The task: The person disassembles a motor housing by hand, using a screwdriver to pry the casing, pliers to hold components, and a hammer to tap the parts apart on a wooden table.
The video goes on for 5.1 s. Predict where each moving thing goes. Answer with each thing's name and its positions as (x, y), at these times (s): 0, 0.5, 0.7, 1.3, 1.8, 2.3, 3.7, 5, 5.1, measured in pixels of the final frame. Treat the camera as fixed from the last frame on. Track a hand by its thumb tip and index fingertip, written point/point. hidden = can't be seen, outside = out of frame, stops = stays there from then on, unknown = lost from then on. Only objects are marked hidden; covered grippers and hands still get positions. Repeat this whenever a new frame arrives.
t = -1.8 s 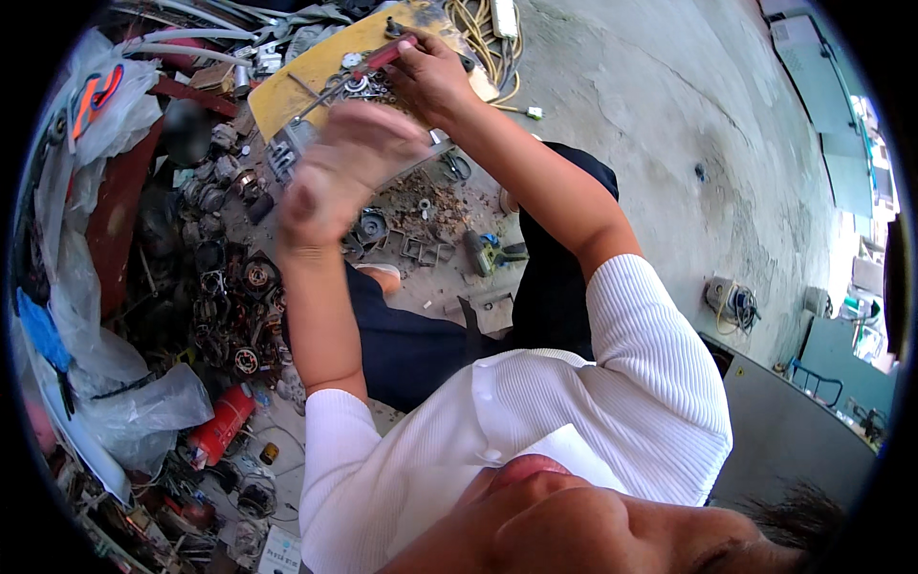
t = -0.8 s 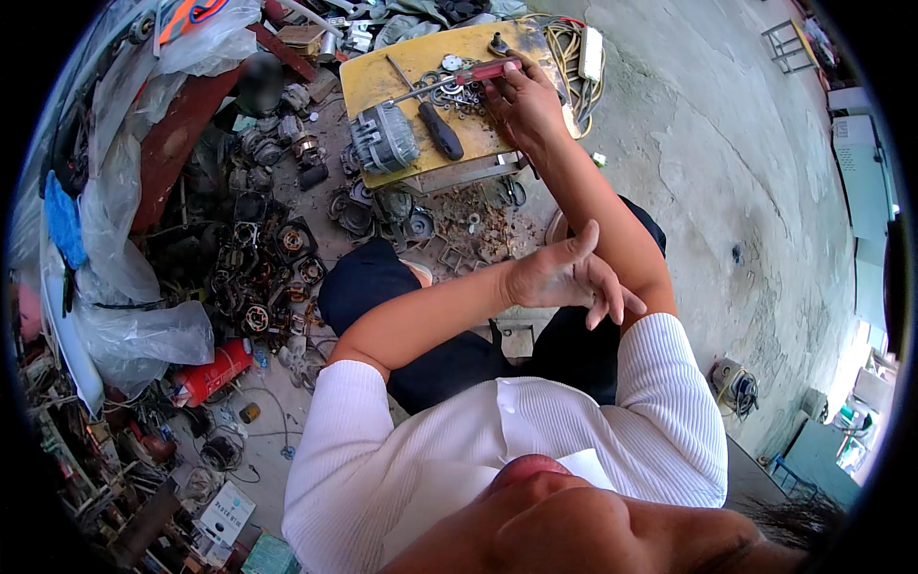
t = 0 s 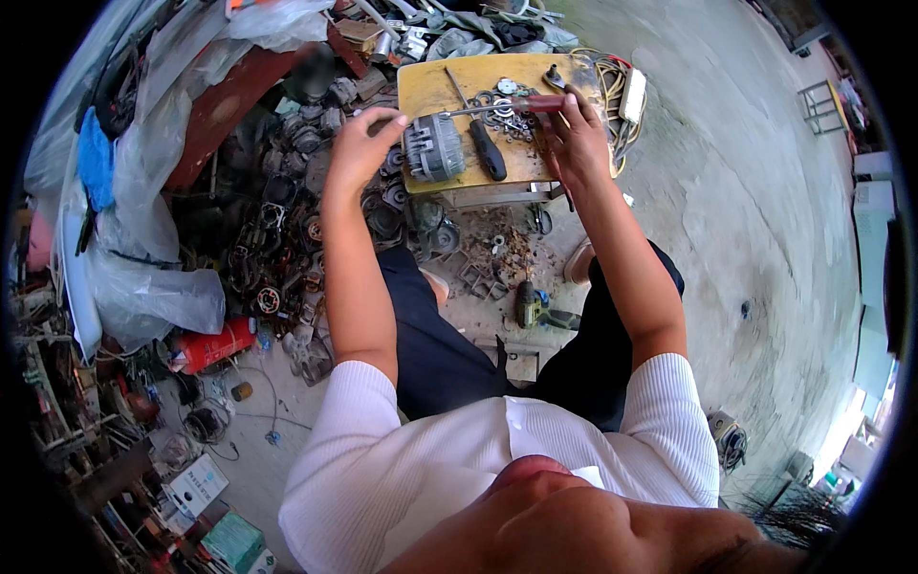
red-handled screwdriver: (505, 106) (511, 108) (509, 108) (509, 109) (507, 111) (516, 106) (530, 101) stops
left hand: (405, 120)/(398, 117) (418, 119)/(415, 119) (420, 119)/(415, 119) (412, 114)/(406, 116) (412, 117)/(407, 117) (422, 112)/(410, 113) (432, 110)/(424, 108) (431, 108)/(418, 109) (426, 115)/(422, 114)

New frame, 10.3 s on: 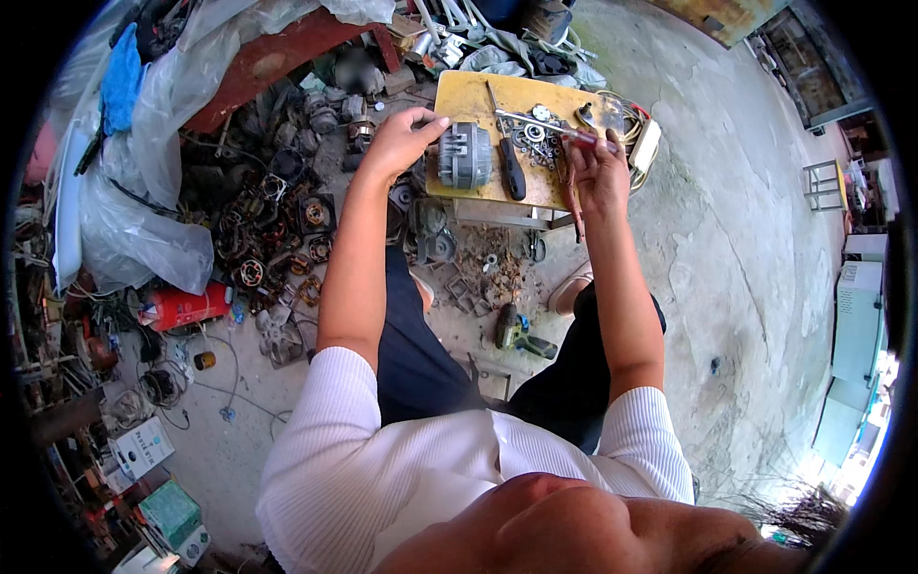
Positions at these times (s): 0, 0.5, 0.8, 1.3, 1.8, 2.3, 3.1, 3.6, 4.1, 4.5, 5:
red-handled screwdriver: (554, 128) (539, 191) (516, 193) stops
left hand: (448, 122)/(442, 127) (446, 120)/(439, 121) (448, 116)/(442, 122) (450, 112)/(443, 121) (447, 126)/(441, 125) (446, 122)/(442, 128) (447, 124)/(441, 128) (442, 124)/(444, 120) (443, 126)/(440, 126) (424, 114)/(420, 119) (437, 119)/(432, 122)
right hand: (604, 137)/(606, 130) (506, 144)/(503, 132) (479, 149)/(484, 130) (475, 149)/(484, 131) (476, 151)/(483, 130) (476, 150)/(483, 128) (476, 149)/(484, 126) (476, 148)/(483, 127) (477, 149)/(483, 126) (477, 149)/(488, 128) (483, 138)/(485, 136)

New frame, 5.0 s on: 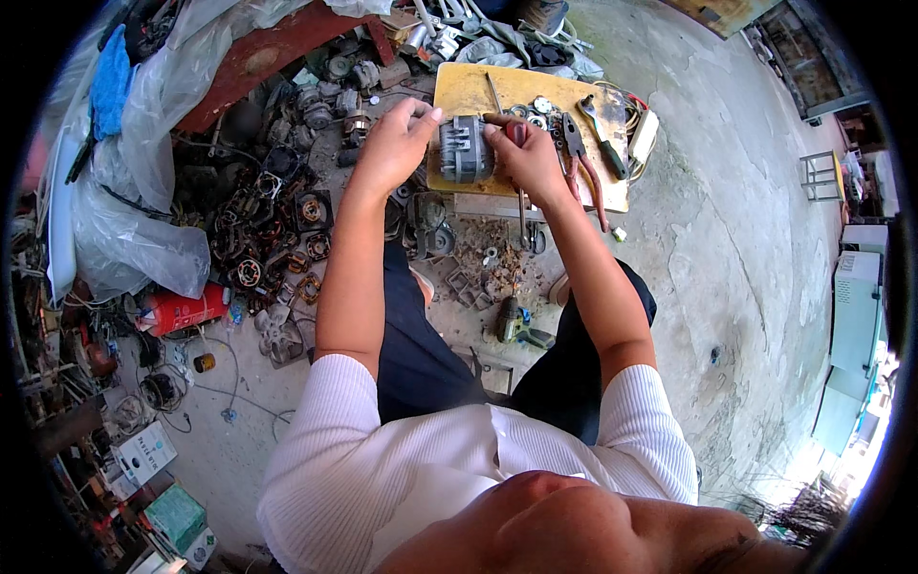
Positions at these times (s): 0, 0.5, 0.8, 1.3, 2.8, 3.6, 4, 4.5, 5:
red-handled screwdriver: (519, 182) (521, 169) (530, 170) (602, 183) (596, 180) (575, 182) (573, 194) (575, 200) (571, 193)
left hand: (437, 112)/(431, 115) (435, 111)/(430, 118) (433, 110)/(429, 116) (496, 112)/(487, 103) (459, 176)/(454, 109) (458, 177)/(458, 112) stops
right hand: (484, 131)/(486, 129) (484, 115)/(485, 127) (497, 113)/(498, 123) (568, 122)/(567, 133) (599, 146)/(581, 173) (604, 150)/(586, 169) (605, 161)/(584, 174) (585, 176)/(566, 187) (554, 190)/(556, 198)

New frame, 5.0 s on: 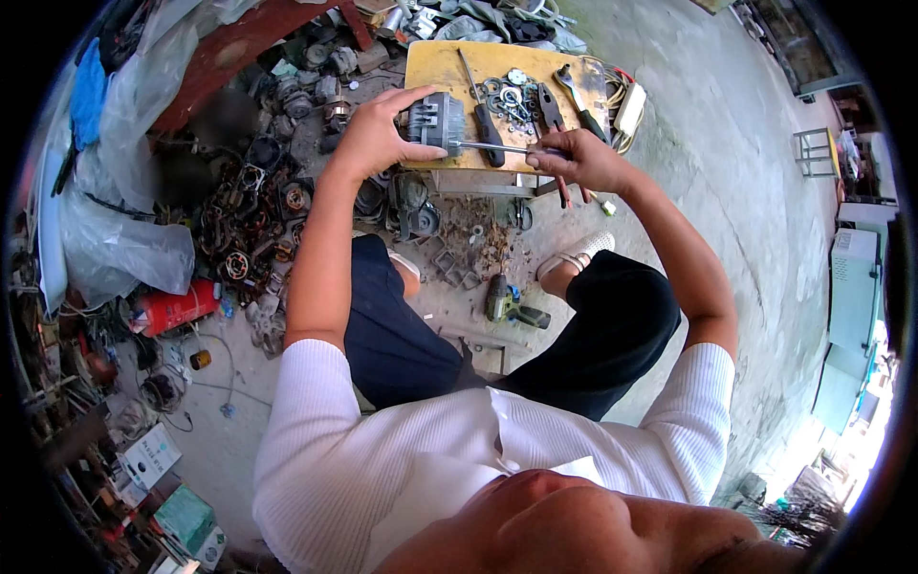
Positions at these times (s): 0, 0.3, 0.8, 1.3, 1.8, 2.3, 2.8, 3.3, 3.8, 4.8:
red-handled screwdriver: (522, 151) (522, 159) (597, 137) (563, 150) stops
gray finned motor housing: (433, 125) (437, 124) (437, 124) (442, 123) (447, 123) (457, 121) stops
ratchet wrench with black and green handle: (581, 106) (581, 106) (581, 106) (579, 103) (490, 189) (459, 192) (463, 183) (481, 194) (465, 183) (452, 164)
left hand: (434, 153)/(433, 89) (435, 154)/(437, 88) (440, 152)/(435, 89) (445, 153)/(436, 88) (452, 152)/(441, 83) (459, 152)/(443, 80) (461, 148)/(443, 82) (464, 150)/(446, 84) (465, 147)/(442, 84) (468, 148)/(451, 79)
right hand: (531, 162)/(535, 170) (530, 175)/(538, 163) (590, 143)/(602, 145) (574, 100)/(588, 102) (519, 156)/(511, 133) (501, 142)/(512, 164) (519, 175)/(519, 174) (497, 165)/(505, 171) (495, 157)/(497, 156) (499, 141)/(502, 157)

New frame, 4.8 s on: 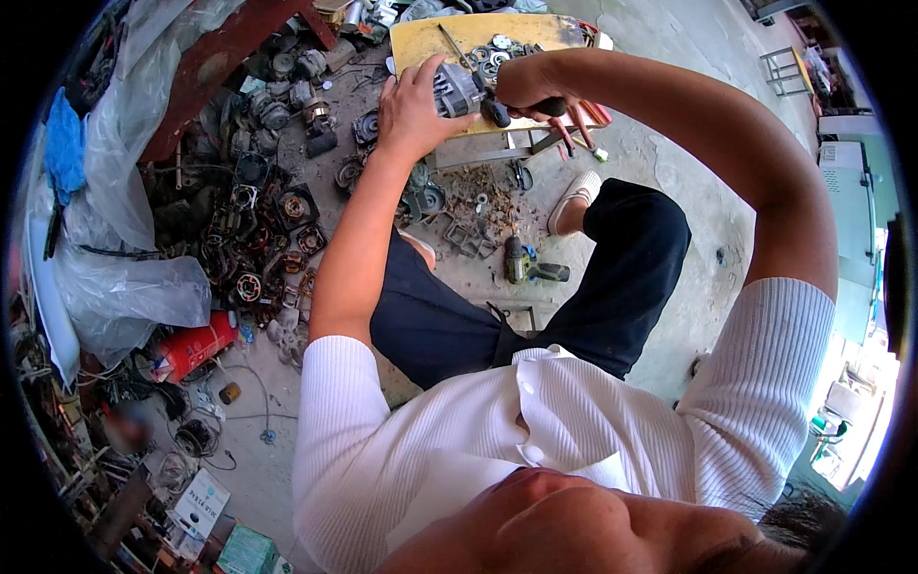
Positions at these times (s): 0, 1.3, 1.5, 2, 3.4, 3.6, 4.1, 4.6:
ratchet wrench with black and green handle: (522, 106) (512, 128) (505, 124) (495, 133) (515, 135) (523, 99) (515, 130) (580, 48)
right hand: (500, 103)/(507, 117) (502, 117)/(505, 117) (501, 118)/(502, 114) (491, 124)/(503, 86) (494, 120)/(494, 106) (499, 103)/(510, 111) (504, 129)/(505, 105) (568, 41)/(569, 38)

